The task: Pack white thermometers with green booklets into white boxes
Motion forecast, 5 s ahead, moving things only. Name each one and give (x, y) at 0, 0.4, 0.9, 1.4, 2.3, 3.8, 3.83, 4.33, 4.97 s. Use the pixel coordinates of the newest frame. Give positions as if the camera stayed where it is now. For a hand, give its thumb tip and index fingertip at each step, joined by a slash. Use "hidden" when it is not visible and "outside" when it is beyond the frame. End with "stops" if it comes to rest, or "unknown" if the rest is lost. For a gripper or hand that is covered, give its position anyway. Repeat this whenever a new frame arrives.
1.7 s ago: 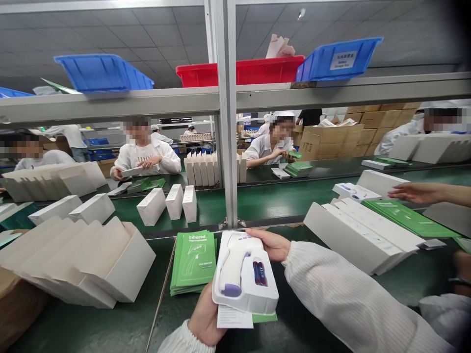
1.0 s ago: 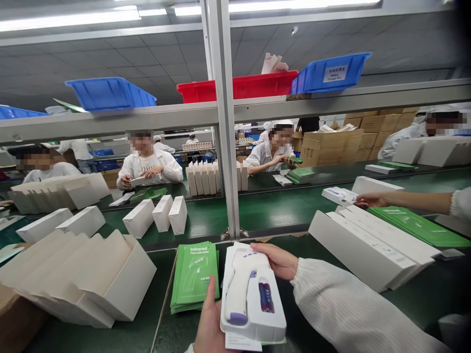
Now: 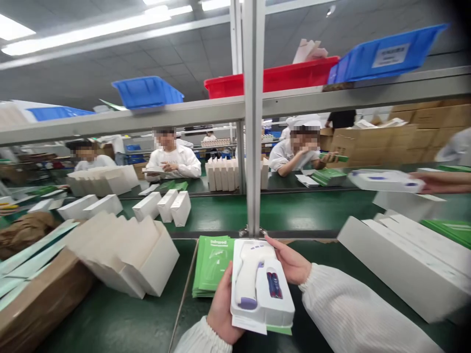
white thermometer in tray with booklet and leaflet: (261, 282) (224, 262) (218, 264) (230, 269) (247, 276) (260, 263) (261, 262) (274, 261) (281, 280)
white cardboard box: (158, 257) (158, 257) (158, 257) (158, 257) (158, 257) (153, 249) (152, 250) outside outside
left hand: (235, 260)/(263, 260) (203, 252)/(219, 247) (197, 254)/(214, 250) (209, 261)/(224, 253) (229, 261)/(242, 260) (153, 272)/(123, 257) (149, 275)/(108, 260) (250, 314)/(253, 297) (264, 309)/(269, 294)
right hand: (261, 238)/(250, 246) (234, 226)/(226, 231) (223, 231)/(217, 235) (237, 230)/(228, 237) (254, 234)/(247, 239) (272, 231)/(264, 234) (274, 230)/(265, 233) (289, 227)/(280, 229) (290, 243)/(280, 246)

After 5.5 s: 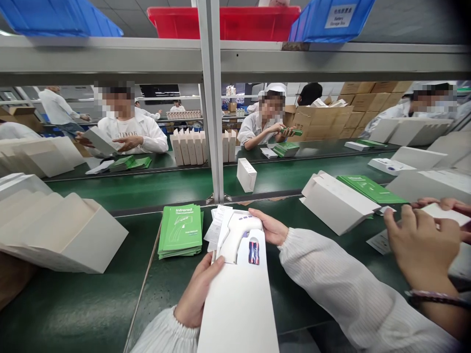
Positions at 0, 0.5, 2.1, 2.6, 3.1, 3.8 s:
white cardboard box: (238, 308) (238, 313) (248, 318) (250, 342) (253, 347) outside
right hand: (247, 211)/(238, 214) (242, 224)/(237, 228) (262, 289)/(257, 282) (257, 300)/(248, 291) (257, 288)/(250, 289) (269, 315)/(260, 298)

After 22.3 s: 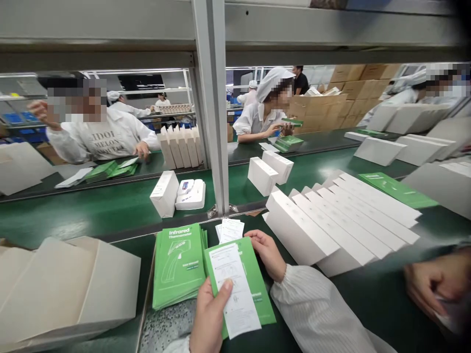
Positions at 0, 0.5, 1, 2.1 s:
green booklet: (240, 285) (247, 291) (247, 290) (250, 287)
left hand: (230, 278)/(229, 266) (237, 284)/(239, 274) (239, 287)/(241, 276) (243, 294)/(245, 277)

